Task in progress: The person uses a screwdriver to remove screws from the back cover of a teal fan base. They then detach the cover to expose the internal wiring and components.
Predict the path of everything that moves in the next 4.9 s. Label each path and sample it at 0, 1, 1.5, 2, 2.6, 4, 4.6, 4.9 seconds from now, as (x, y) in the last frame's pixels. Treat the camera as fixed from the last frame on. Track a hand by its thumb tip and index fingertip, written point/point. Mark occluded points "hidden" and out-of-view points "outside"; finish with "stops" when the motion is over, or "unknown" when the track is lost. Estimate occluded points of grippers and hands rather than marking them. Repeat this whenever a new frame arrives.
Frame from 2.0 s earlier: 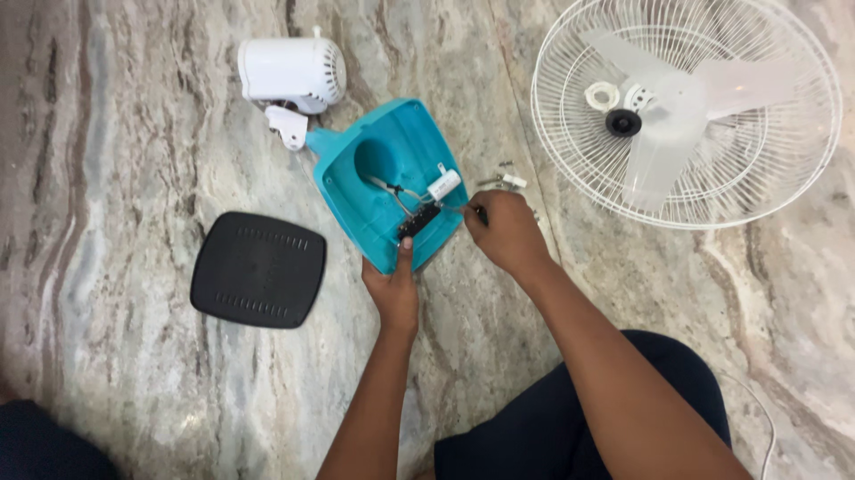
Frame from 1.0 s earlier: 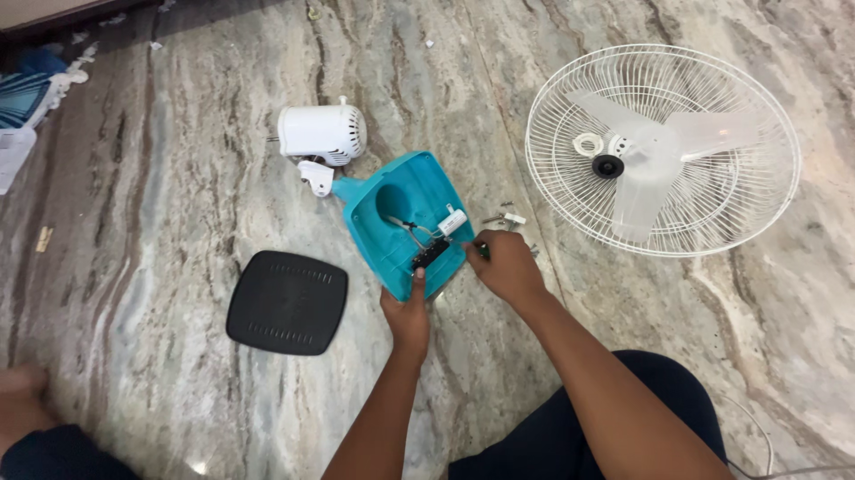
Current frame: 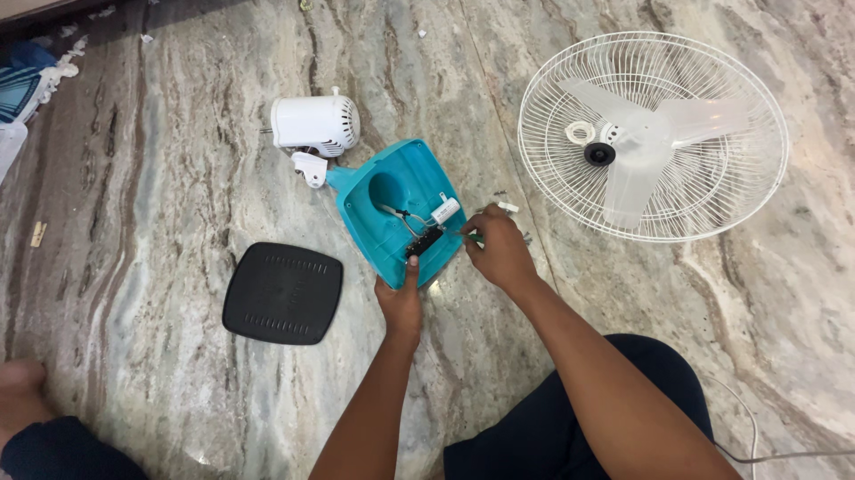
left hand: (413, 257)/(407, 250) (413, 257)/(407, 251) (411, 259)/(405, 251) (411, 259)/(406, 251) (411, 258)/(407, 253) (420, 149)/(411, 144) stops

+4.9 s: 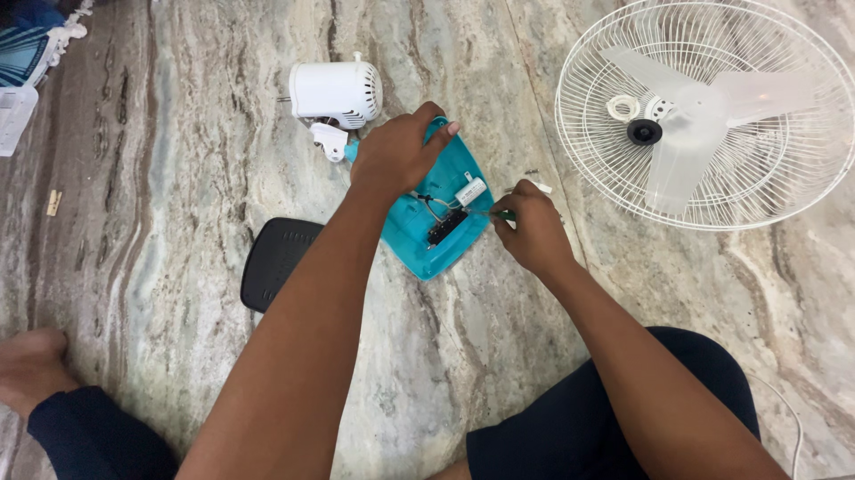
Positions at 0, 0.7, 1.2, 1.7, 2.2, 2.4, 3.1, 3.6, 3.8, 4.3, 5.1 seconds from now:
right hand: (494, 222)/(493, 213) (498, 228)/(492, 217) (494, 224)/(495, 216) (512, 224)/(508, 214) (508, 226)/(504, 213) (508, 225)/(503, 213) (496, 235)/(488, 222) (507, 219)/(497, 212) (510, 218)/(500, 214) (504, 219)/(496, 215) (498, 222)/(493, 214)

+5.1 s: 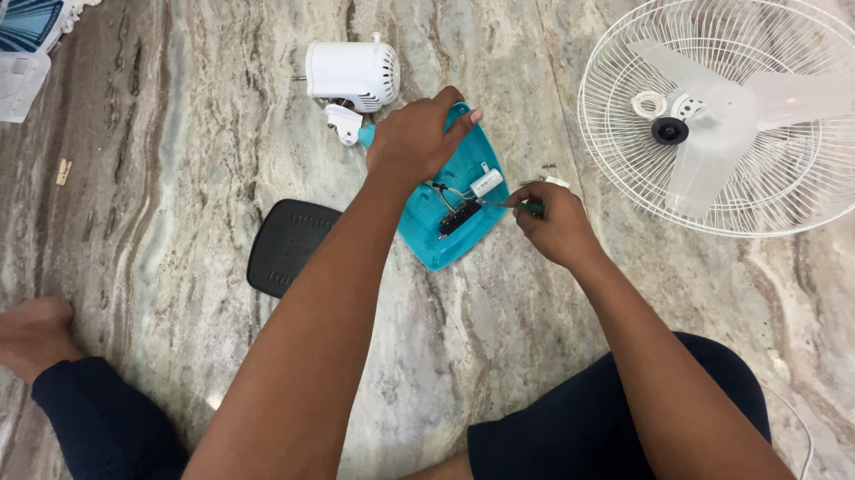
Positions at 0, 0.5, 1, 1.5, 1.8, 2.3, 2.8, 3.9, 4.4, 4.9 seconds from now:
green-handled screwdriver: (517, 207) (513, 208) (507, 212) (505, 214) (506, 213) (510, 210) (510, 211) (519, 213) (486, 226) (470, 226)
right hand: (517, 212)/(512, 203) (514, 211)/(509, 207) (506, 216)/(507, 214) (507, 225)/(507, 211) (505, 221)/(507, 208) (511, 217)/(509, 208) (508, 218)/(508, 207) (513, 219)/(516, 210) (476, 239)/(483, 223) (468, 240)/(478, 229)

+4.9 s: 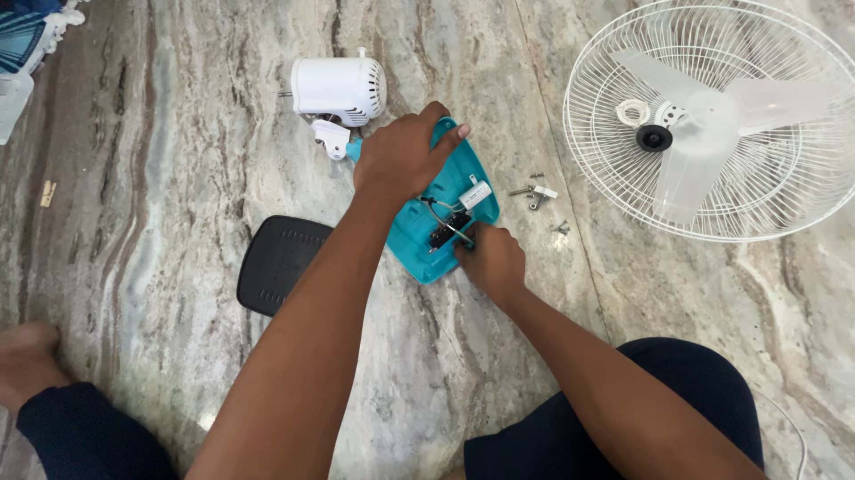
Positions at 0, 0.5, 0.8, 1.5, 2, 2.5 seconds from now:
green-handled screwdriver: (461, 236) (549, 206) (563, 193) (586, 159) (490, 233) (487, 227)
left hand: (463, 130)/(440, 124) (458, 131)/(439, 124) (459, 131)/(442, 124) (460, 130)/(445, 123) (438, 171)/(419, 140) (430, 258)/(403, 234)
right hand: (459, 251)/(468, 239) (534, 229)/(546, 223) (553, 215)/(568, 211) (561, 169)/(579, 183) (486, 257)/(499, 247) (486, 235)/(480, 229)

